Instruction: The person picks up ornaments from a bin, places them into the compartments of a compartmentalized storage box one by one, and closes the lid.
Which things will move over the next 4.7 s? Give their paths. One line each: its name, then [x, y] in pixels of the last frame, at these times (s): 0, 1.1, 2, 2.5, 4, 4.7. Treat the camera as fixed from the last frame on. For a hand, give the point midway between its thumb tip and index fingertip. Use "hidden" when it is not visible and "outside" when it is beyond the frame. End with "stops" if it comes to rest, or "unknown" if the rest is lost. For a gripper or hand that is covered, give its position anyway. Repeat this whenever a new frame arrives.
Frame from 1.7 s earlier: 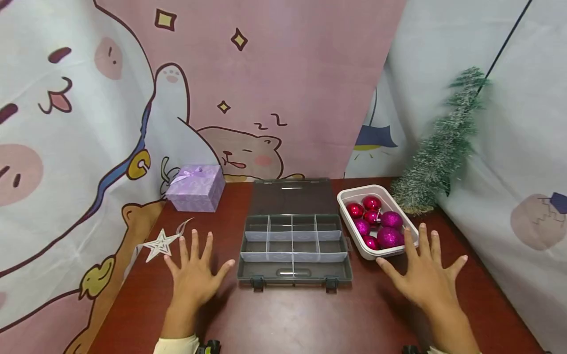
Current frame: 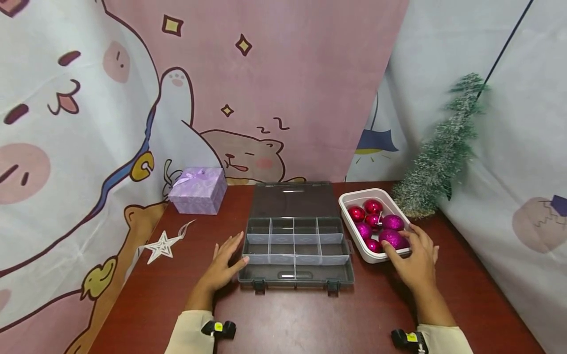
magenta glitter ball ornament: [391, 239] [373, 219] [348, 213] [324, 214] [263, 214] [260, 224]
right hand: [399, 239] [382, 219] [351, 214] [327, 213] [266, 215] [263, 224]

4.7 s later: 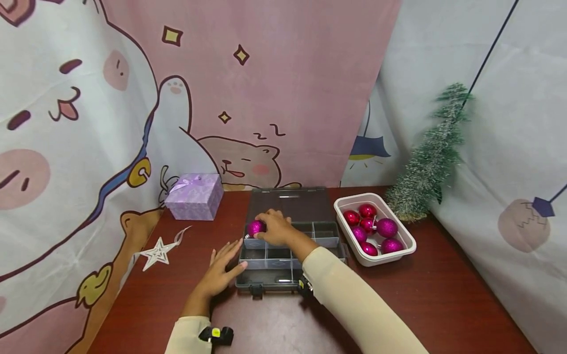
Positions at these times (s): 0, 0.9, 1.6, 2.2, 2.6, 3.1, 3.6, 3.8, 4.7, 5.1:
right hand: [260, 228] [264, 226] [286, 220] [318, 216] [344, 214] [367, 217] [390, 219] [393, 221] stops

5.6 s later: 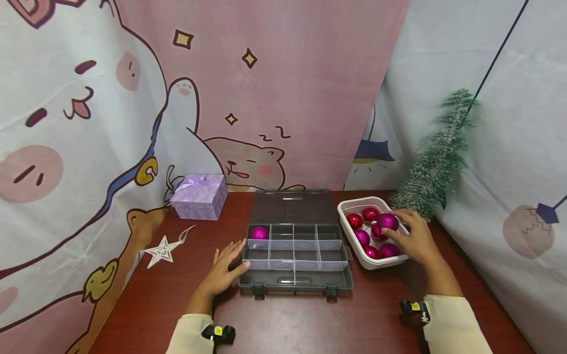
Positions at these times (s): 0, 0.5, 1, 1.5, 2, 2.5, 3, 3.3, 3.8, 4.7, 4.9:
magenta glitter ball ornament: [387, 223] [372, 217] [351, 215] [336, 217] [320, 216] [302, 217] [292, 219] [288, 221] [282, 228] [281, 232] [280, 235]
right hand: [393, 222] [378, 217] [358, 215] [342, 215] [326, 216] [307, 217] [297, 218] [292, 220] [286, 226] [287, 232] [288, 230]

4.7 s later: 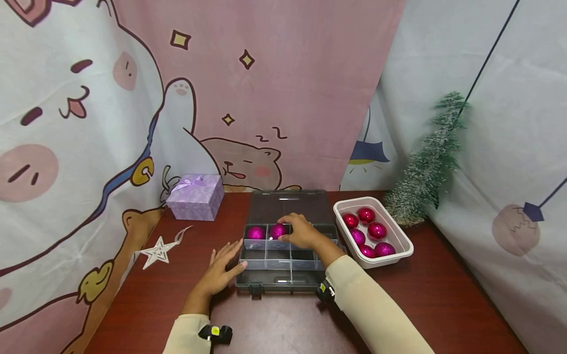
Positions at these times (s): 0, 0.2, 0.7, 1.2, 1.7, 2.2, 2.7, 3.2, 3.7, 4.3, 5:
magenta glitter ball ornament: [357, 237] [357, 237] [357, 237] [357, 237] [357, 237] [357, 237] [357, 237] [357, 237] [358, 236] [360, 226] [356, 212]
right hand: [284, 232] [285, 230] [296, 225] [321, 217] [352, 212] [365, 222] [365, 233] [363, 237] [364, 237] [370, 223] [366, 208]

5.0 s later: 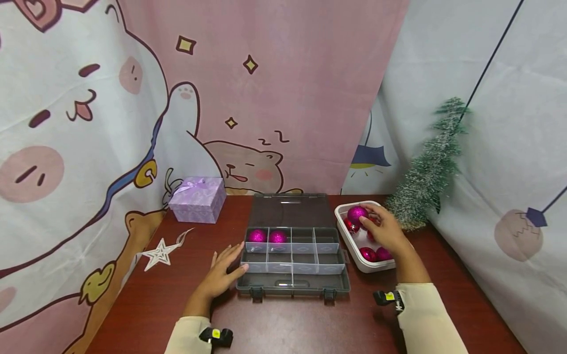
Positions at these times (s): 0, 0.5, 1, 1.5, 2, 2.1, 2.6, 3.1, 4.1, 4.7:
magenta glitter ball ornament: [357, 215] [345, 213] [331, 215] [316, 220] [306, 226] [305, 228] [303, 233] [303, 234] stops
right hand: [367, 211] [356, 210] [341, 212] [325, 218] [315, 224] [315, 225] [312, 230] [312, 231] [319, 224] [349, 218]

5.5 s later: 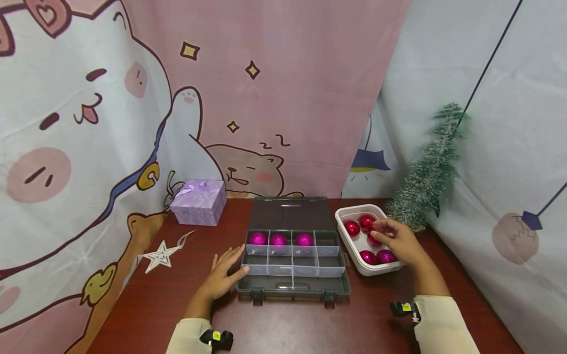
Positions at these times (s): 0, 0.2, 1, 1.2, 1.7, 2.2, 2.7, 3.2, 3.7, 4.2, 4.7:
magenta glitter ball ornament: [385, 258] [385, 258] [385, 258] [385, 258] [385, 257] [384, 257] [384, 248] [379, 237] [364, 231] [347, 229] [332, 234]
right hand: [379, 230] [381, 235] [385, 250] [386, 251] [386, 256] [389, 256] [390, 246] [385, 237] [372, 230] [354, 227] [340, 232]

